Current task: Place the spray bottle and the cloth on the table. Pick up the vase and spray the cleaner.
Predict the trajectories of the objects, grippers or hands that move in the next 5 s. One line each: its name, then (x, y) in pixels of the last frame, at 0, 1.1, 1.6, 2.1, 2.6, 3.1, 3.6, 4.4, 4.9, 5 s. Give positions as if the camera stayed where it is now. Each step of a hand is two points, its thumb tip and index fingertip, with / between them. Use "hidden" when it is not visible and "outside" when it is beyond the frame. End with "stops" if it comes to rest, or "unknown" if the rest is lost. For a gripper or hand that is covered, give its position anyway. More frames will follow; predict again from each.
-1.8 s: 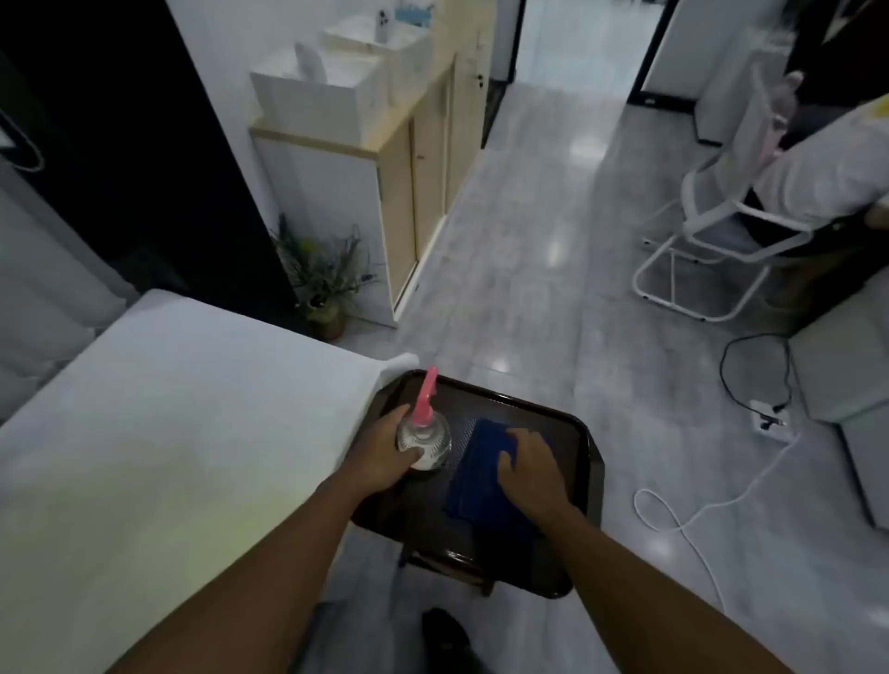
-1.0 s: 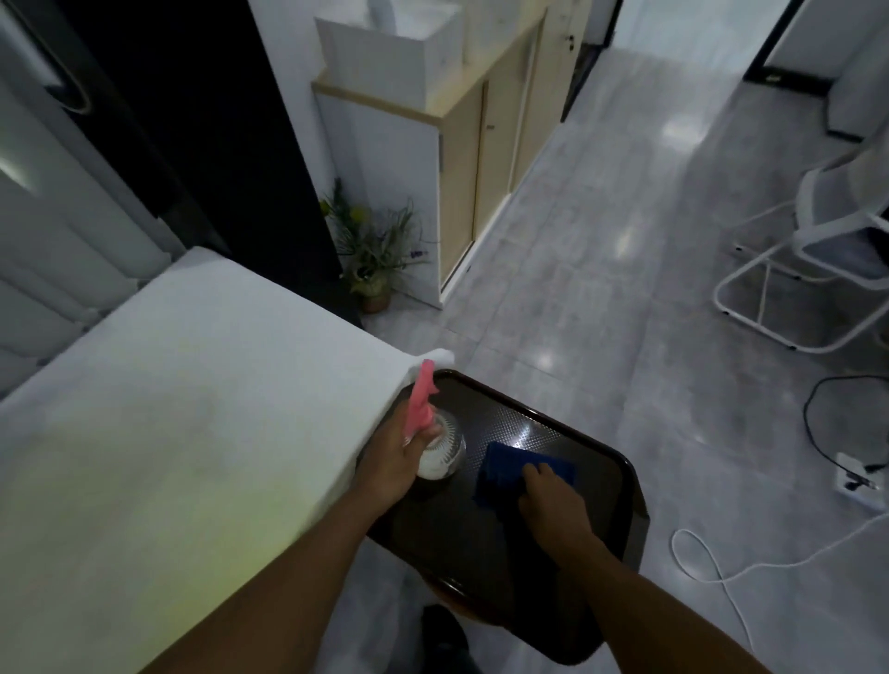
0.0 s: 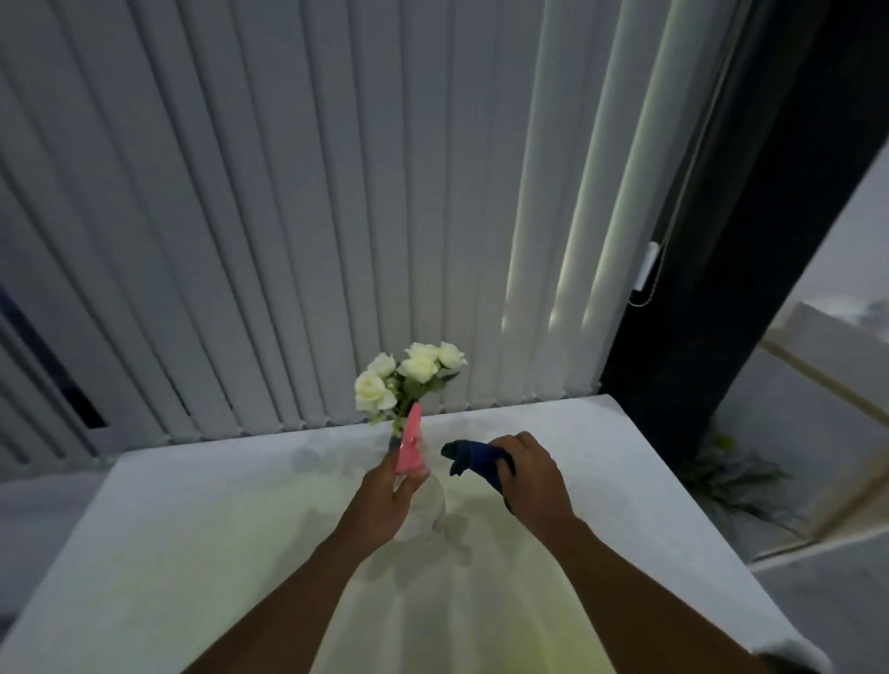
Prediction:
clear spray bottle with pink trigger: (417, 479) (327, 514) (320, 512) (311, 453) (300, 485) (287, 500) (274, 501) (253, 473) (310, 504) (318, 507)
dark blue cloth: (481, 461) (444, 558) stops
blue and white vase with white roses: (403, 424) (403, 424) (403, 438) (392, 360) (393, 343) (395, 345) (400, 348) (395, 364) (388, 352) (385, 355)
left hand: (423, 468)/(424, 451) (350, 496)/(335, 465) (336, 484)/(319, 478) (338, 398)/(339, 377) (341, 378)/(346, 418) (320, 392)/(329, 429) (308, 392)/(318, 429) (287, 374)/(310, 395) (332, 400)/(338, 440) (332, 398)/(341, 440)
right hand: (507, 460)/(495, 454) (424, 485)/(431, 465) (394, 421)/(402, 407) (377, 340)/(391, 332) (370, 317)/(387, 308) (373, 318)/(390, 308) (376, 322)/(393, 315) (383, 344)/(381, 327) (357, 319)/(387, 313) (353, 320)/(384, 314)

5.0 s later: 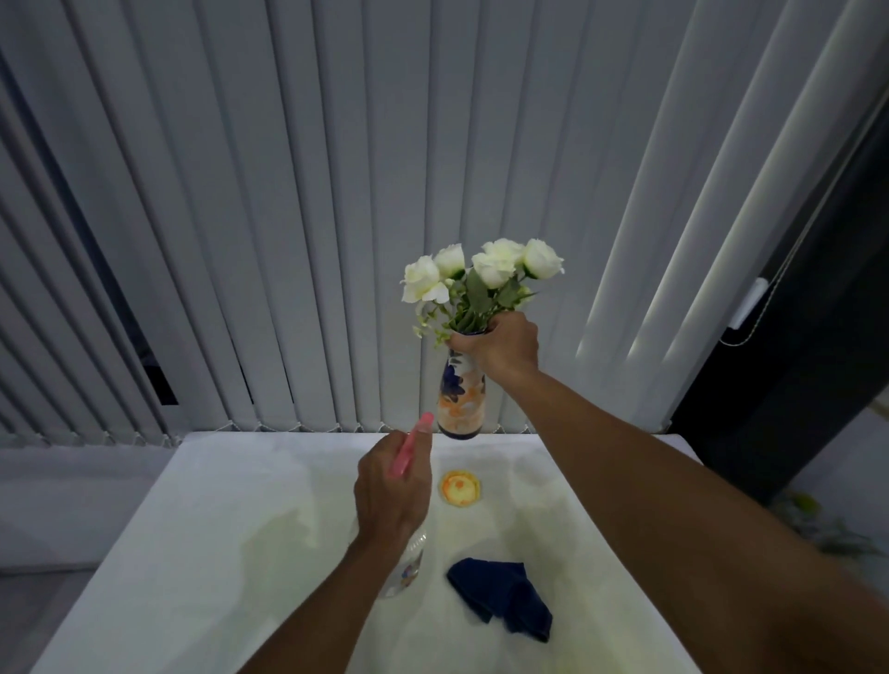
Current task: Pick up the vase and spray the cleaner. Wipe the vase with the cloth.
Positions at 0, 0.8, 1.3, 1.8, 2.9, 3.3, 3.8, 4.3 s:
clear spray bottle with pink trigger: (404, 539) (388, 509) (351, 517) (346, 515) (355, 527) stops
dark blue cloth: (500, 595) (500, 595) (500, 595) (500, 595) (507, 536) (527, 345) (471, 321) (483, 304)
blue and white vase with white roses: (463, 372) (473, 385) (472, 444) (460, 453) (468, 443) (478, 367) (454, 300) (452, 330)
left hand: (422, 420)/(422, 464) (403, 447)/(403, 455) (360, 482)/(360, 467) (351, 503)/(329, 486) (484, 420)/(467, 411) (486, 334)/(475, 326) (465, 246)/(452, 254) (457, 294)/(456, 297)
right hand: (444, 337)/(472, 332) (461, 353)/(483, 352) (462, 432)/(475, 427) (453, 447)/(464, 438) (520, 527)/(508, 520) (530, 338)/(525, 322) (477, 346)/(471, 311) (493, 314)/(492, 276)

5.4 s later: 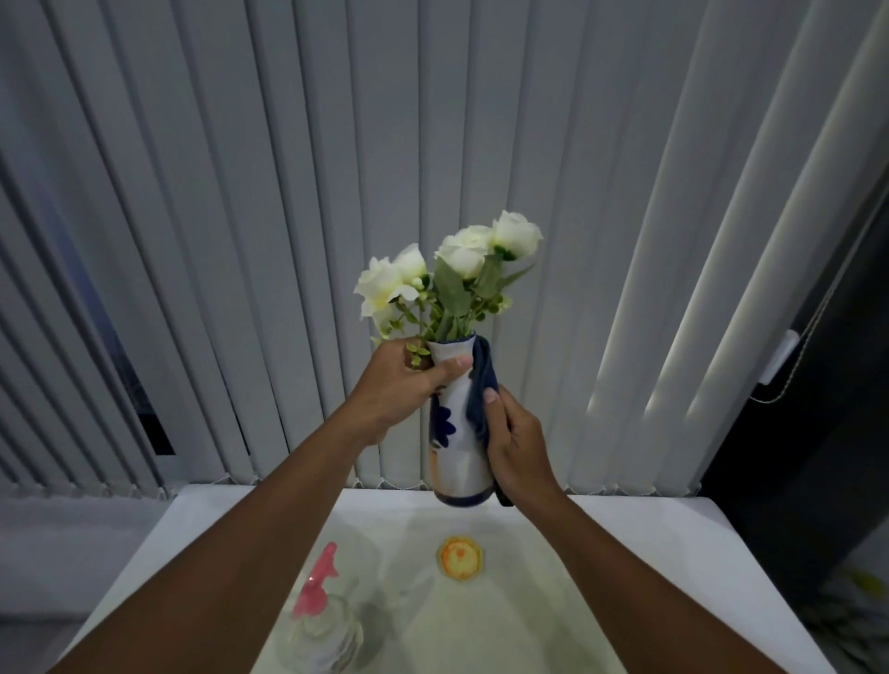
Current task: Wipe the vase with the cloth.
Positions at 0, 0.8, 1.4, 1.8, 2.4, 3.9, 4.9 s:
dark blue cloth: (485, 403) (466, 506) (483, 468) (504, 359) (480, 429) (503, 512) (505, 472)
blue and white vase with white roses: (457, 400) (451, 405) (458, 390) (463, 394) (452, 400) (442, 424) (461, 403)
left hand: (466, 359)/(466, 352) (462, 362)/(451, 344) (478, 333)/(455, 351) (483, 333)/(460, 350) (480, 346)/(458, 356) (455, 369)/(453, 371) (480, 356)/(457, 382)
right hand: (489, 394)/(466, 394) (487, 444)/(466, 448) (501, 440)/(487, 430) (502, 354)/(488, 344) (477, 452)/(471, 409) (513, 502)/(497, 488) (444, 478)/(488, 453)

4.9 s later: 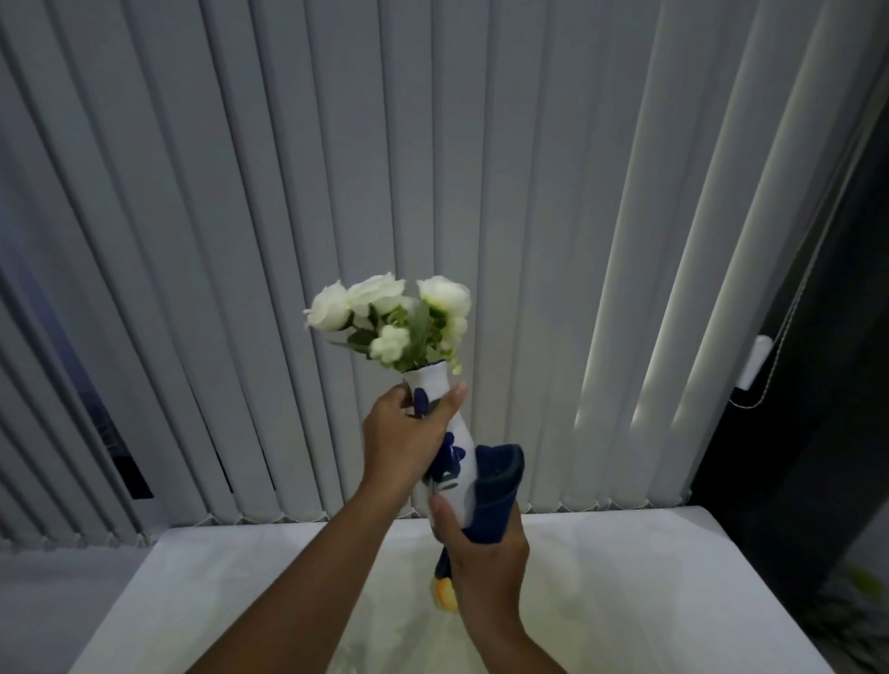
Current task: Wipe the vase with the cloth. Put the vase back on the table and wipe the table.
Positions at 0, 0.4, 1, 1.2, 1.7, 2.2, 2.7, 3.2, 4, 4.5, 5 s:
dark blue cloth: (489, 500) (497, 491) (503, 512) (497, 489) (515, 538) (481, 568) (472, 485) (484, 445) (473, 555) (527, 621) outside
blue and white vase with white roses: (442, 431) (439, 434) (446, 436) (459, 451) (467, 462) (457, 440) (444, 438) (451, 438) (456, 453) (458, 543) (458, 555)
left hand: (458, 382)/(437, 410) (456, 381)/(448, 386) (456, 385)/(458, 381) (472, 399)/(476, 394) (476, 410)/(476, 405) (464, 397)/(454, 392) (453, 396)/(451, 398) (463, 390)/(462, 379) (473, 416)/(450, 407) (479, 523)/(454, 514) (470, 542)/(456, 534)
right hand: (429, 509)/(473, 480) (499, 451)/(482, 470) (485, 482)/(470, 488) (486, 420)/(465, 447) (489, 451)/(457, 474) (519, 522)/(492, 527) (443, 517)/(450, 464) (473, 430)/(466, 435) (492, 482)/(476, 492) (520, 613)/(517, 630) outside/(495, 658)

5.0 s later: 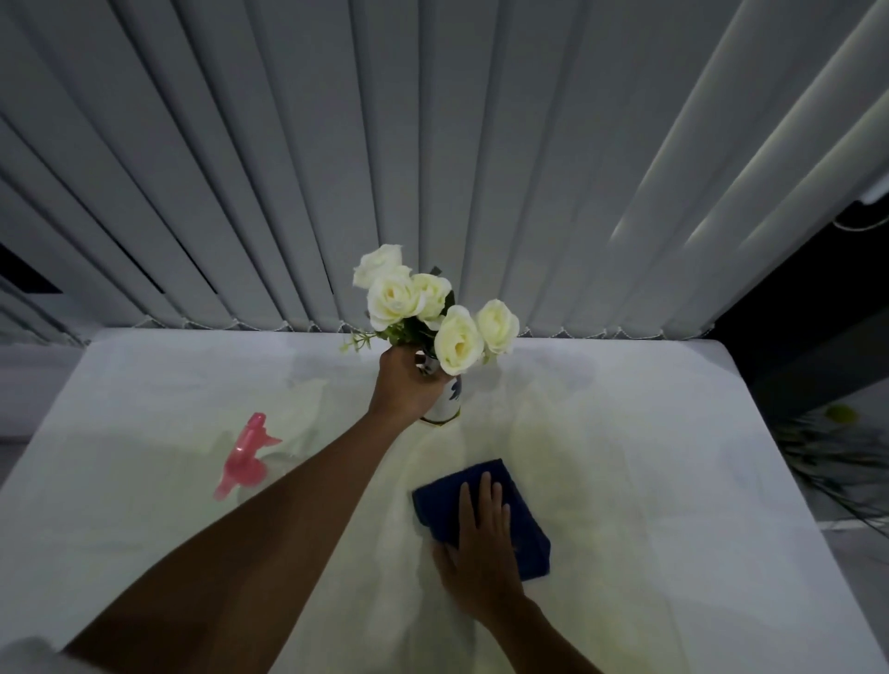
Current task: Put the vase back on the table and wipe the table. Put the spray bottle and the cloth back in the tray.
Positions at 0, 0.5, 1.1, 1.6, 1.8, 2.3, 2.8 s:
clear spray bottle with pink trigger: (254, 472) (254, 472) (254, 472) (241, 506) (334, 530) outside outside
dark blue cloth: (481, 517) (479, 516) (480, 515) (467, 513) (527, 548) outside outside
left hand: (453, 371)/(437, 361) (448, 369)/(433, 358) (187, 454)/(245, 411) (296, 471)/(297, 449) (393, 481)/(394, 448) outside outside
right hand: (438, 532)/(470, 478) (441, 548)/(466, 481) (454, 533)/(458, 487) (487, 529)/(478, 493) (558, 543)/(541, 521) outside outside

